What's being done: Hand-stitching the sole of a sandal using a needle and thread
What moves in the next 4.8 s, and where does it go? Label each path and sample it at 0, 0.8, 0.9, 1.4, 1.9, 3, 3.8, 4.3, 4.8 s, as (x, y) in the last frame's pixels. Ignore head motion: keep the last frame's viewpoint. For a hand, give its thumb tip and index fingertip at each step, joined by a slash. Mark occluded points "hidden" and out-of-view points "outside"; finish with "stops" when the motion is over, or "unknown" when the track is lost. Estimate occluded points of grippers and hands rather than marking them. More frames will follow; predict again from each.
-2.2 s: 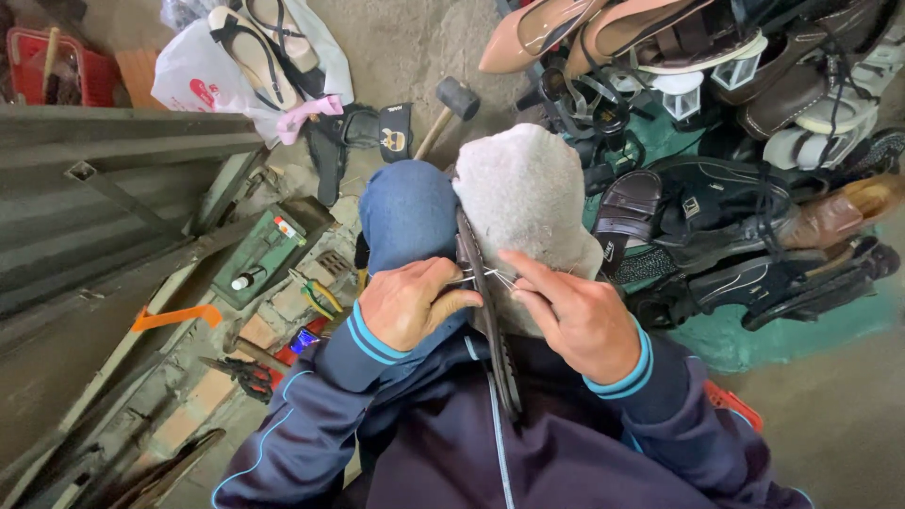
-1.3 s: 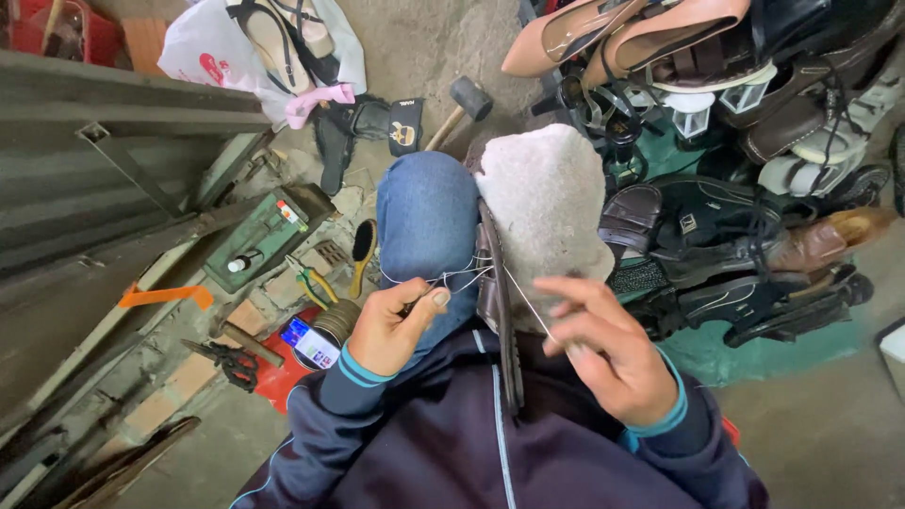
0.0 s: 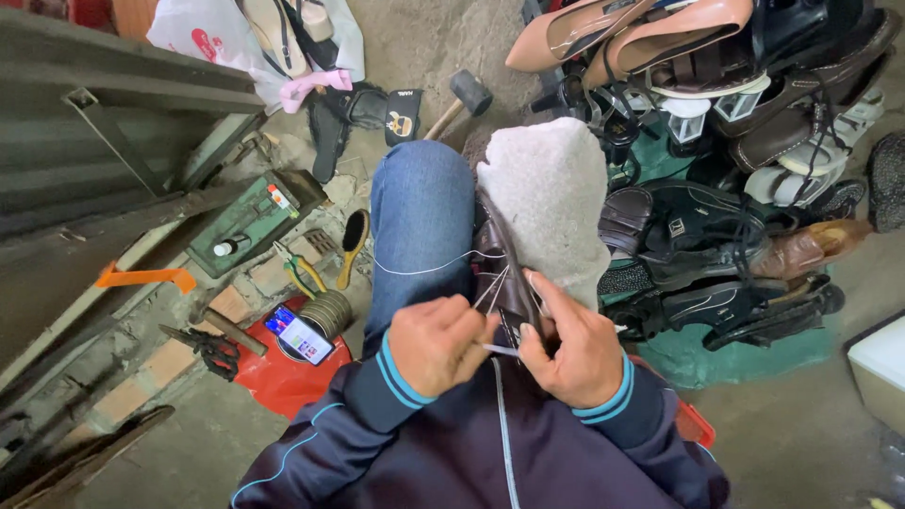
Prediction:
stitching awl needle: (492, 348) (465, 287) (454, 290) (226, 287) (481, 296) (493, 316) (513, 279) stops
white thread: (488, 283) (499, 267) (496, 269) (441, 265) (490, 266) (422, 272) (450, 270) stops
left hand: (497, 326)/(470, 339) (487, 279)/(479, 280) (475, 287)/(467, 288) (278, 271)/(272, 308) (473, 286)/(479, 245) (478, 297)/(501, 276) (484, 314)/(505, 283) (494, 310)/(518, 285) (487, 300)/(521, 281)
right hand: (528, 331)/(529, 277) (540, 326)/(544, 280) (541, 324)/(542, 276) (543, 320)/(561, 329) (650, 266)/(660, 253) (548, 294)/(538, 280) (563, 319)/(569, 280) (559, 320)/(550, 287) (549, 324)/(545, 283)

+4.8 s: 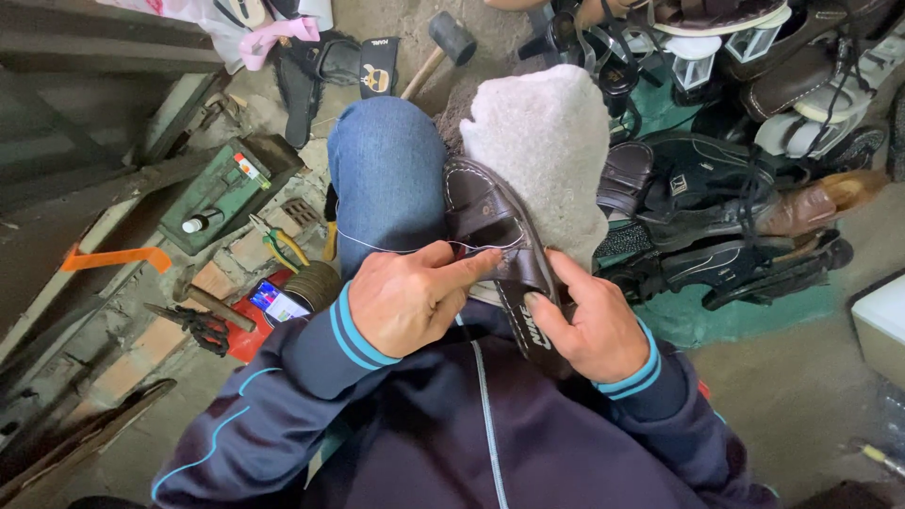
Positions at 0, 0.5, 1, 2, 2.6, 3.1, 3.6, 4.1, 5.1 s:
dark brown Nike sandal: (509, 257) (505, 250) (500, 269) (481, 279) (483, 277) (480, 277) (494, 264) (504, 263) (509, 266)
stitching awl needle: (498, 253) (489, 252) (481, 250) (468, 255) (331, 293) (400, 284) (446, 301) (461, 246) (491, 242)
white thread: (460, 245) (460, 245) (484, 250) (488, 244) (429, 259) (460, 245) (481, 256) (486, 231) (500, 243)
left hand: (462, 281)/(499, 258) (471, 275)/(510, 249) (466, 268)/(487, 241) (466, 277)/(464, 258) (370, 304)/(319, 305) (430, 281)/(441, 276) (470, 310)/(471, 306) (487, 241)/(469, 250) (510, 245)/(515, 239)
right hand: (533, 302)/(528, 257) (516, 305)/(524, 253) (510, 289)/(517, 258) (515, 252)/(503, 239) (520, 256)/(503, 247) (584, 351)/(538, 335) (513, 309)/(521, 245) (527, 308)/(532, 260) (532, 308)/(531, 263)

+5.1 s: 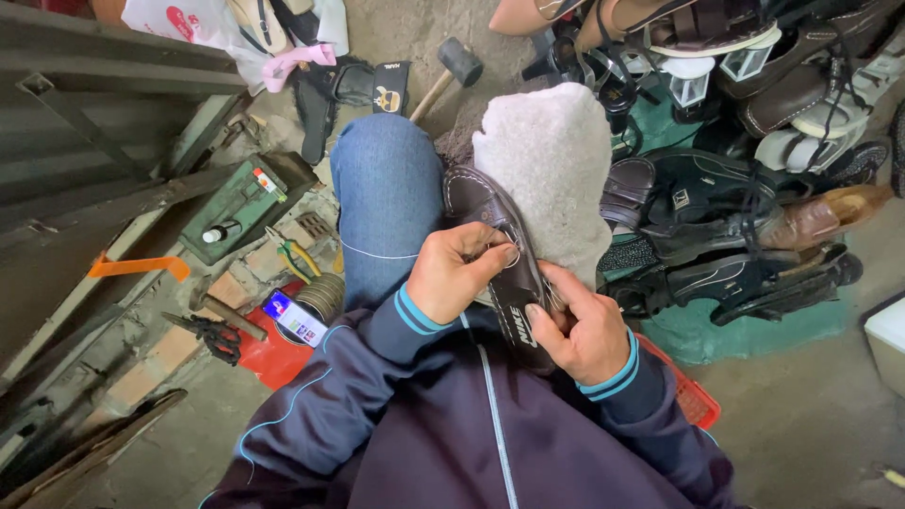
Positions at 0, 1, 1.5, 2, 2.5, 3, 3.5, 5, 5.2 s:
dark brown Nike sandal: (509, 271) (503, 264) (500, 266) (499, 268) (500, 271) (505, 270) (522, 272) (533, 268) (532, 266)
stitching awl needle: (492, 249) (473, 281) (309, 282) (477, 279) (483, 302) (466, 268) (468, 258) hidden hidden
white thread: (502, 252) (492, 261) (448, 257) (507, 249) (424, 257) (433, 249) (433, 245) (348, 239) (348, 238)
left hand: (510, 252)/(515, 246) (501, 291)/(489, 283) (353, 276)/(349, 282) (462, 269)/(474, 239) (464, 285)/(487, 273) (437, 304)/(450, 262) (452, 299)/(488, 263) (493, 242)/(488, 246) (498, 243)/(492, 242)
right hand: (531, 312)/(530, 269) (531, 307)/(529, 265) (596, 270)/(604, 291) (615, 274)/(606, 300) (551, 309)/(540, 301) (544, 351)/(555, 294) (595, 315)/(585, 274) (605, 301)/(586, 264) (607, 300)/(589, 264)

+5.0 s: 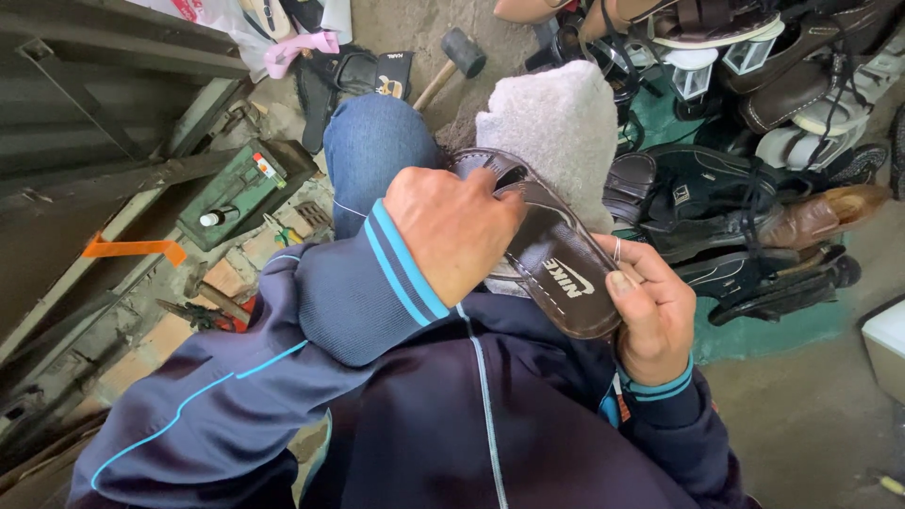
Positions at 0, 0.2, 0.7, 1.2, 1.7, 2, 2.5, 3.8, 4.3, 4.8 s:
dark brown Nike sandal: (537, 243) (537, 241) (538, 236) (496, 234) (500, 228) (495, 231) (484, 240) (444, 239) (433, 240) (424, 239)
stitching awl needle: hidden hidden (500, 198) (456, 210) (470, 207) (474, 204) hidden (461, 190) (405, 200) (340, 246)
white thread: (351, 211) (351, 209) (357, 208) (526, 195) (531, 197) (532, 218) (520, 200) (482, 187) (467, 192) (461, 199)
left hand: (498, 216)/(492, 220) (503, 217)/(496, 217) (477, 227)/(476, 230) (455, 215)/(450, 213) (470, 208)/(465, 211) (472, 211)/(468, 207) (455, 204)/(429, 216) (432, 199)/(444, 180) (413, 209)/(405, 193) (373, 255)/(325, 246)
right hand: (610, 276)/(592, 242) (613, 275)/(594, 241) (557, 291)/(578, 226) (512, 303)/(528, 216) (496, 305)/(522, 216) (502, 290)/(524, 219) (459, 305)/(508, 213) (492, 201)/(480, 183) (485, 197)/(475, 147) (494, 212)/(490, 175)

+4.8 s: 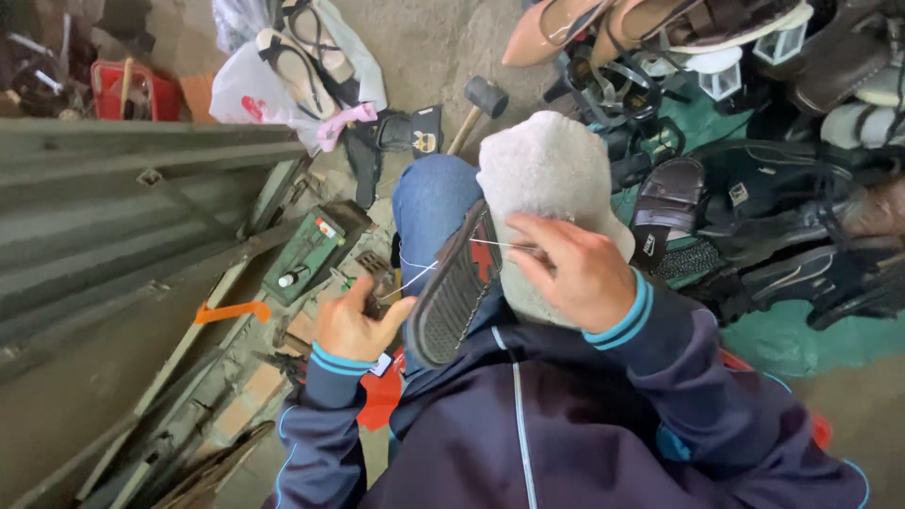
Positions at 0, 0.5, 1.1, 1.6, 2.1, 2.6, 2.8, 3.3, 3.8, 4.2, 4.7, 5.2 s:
dark brown Nike sandal: (455, 283) (468, 292) (485, 279) (494, 276) (502, 273) (508, 269) (506, 269) (505, 269) (506, 267) (545, 257) (553, 261) (538, 267)
stitching awl needle: (385, 297) (411, 285) (450, 281) (489, 281) (491, 269) (494, 268) (482, 273) (496, 281) (472, 289) (555, 333) (580, 357) (572, 356)
white thread: (484, 242) (440, 269) (464, 250) (464, 248) (469, 244) (468, 242) (468, 245) (484, 246) (471, 249) (469, 250) (485, 257) (492, 255)
left hand: (414, 301)/(373, 298) (435, 283)/(420, 287) (463, 282)/(456, 281) (470, 272)/(477, 270) (484, 264)/(474, 268) (473, 264)/(474, 260) (452, 270)/(466, 261) (494, 285)/(492, 279) (483, 277)/(491, 268) (543, 312)/(556, 288) (567, 331)/(585, 302) (568, 339)/(578, 307)
right hand: (513, 251)/(503, 219) (562, 367)/(571, 374) (507, 343)/(527, 271) (508, 336)/(540, 257) (514, 334)/(543, 261) (518, 332)/(550, 259) (517, 331)/(551, 259) (517, 329)/(549, 260) (519, 328)/(551, 262) (620, 309)/(637, 280) (663, 305)/(658, 293) (608, 307)/(583, 288)

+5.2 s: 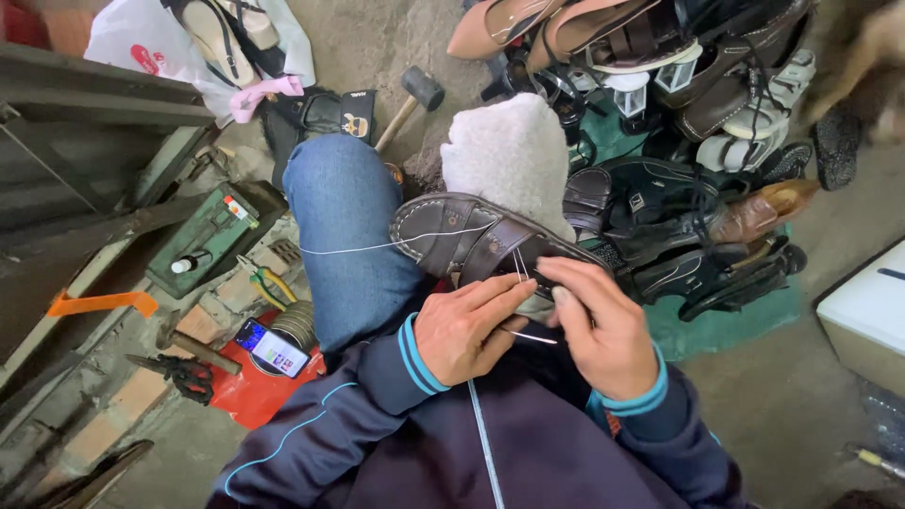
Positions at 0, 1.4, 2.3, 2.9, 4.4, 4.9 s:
dark brown Nike sandal: (498, 247) (495, 248) (501, 249) (513, 252) (473, 270) (485, 265)
stitching awl needle: (526, 335) (433, 281) (446, 298) (251, 305) (428, 305) (478, 308)
white thread: (452, 233) (359, 259) (429, 262) (422, 266) (550, 249) (385, 268)
left hand: (522, 320)/(533, 288) (454, 268)/(466, 256) (483, 291)/(486, 286) (324, 291)/(344, 284) (451, 292)/(459, 267) (482, 291)/(489, 269)
right hand: (563, 287)/(540, 268) (509, 289)/(489, 266) (508, 362)/(488, 321) (588, 268)/(590, 253) (677, 311)/(677, 309) (546, 380)/(533, 258)

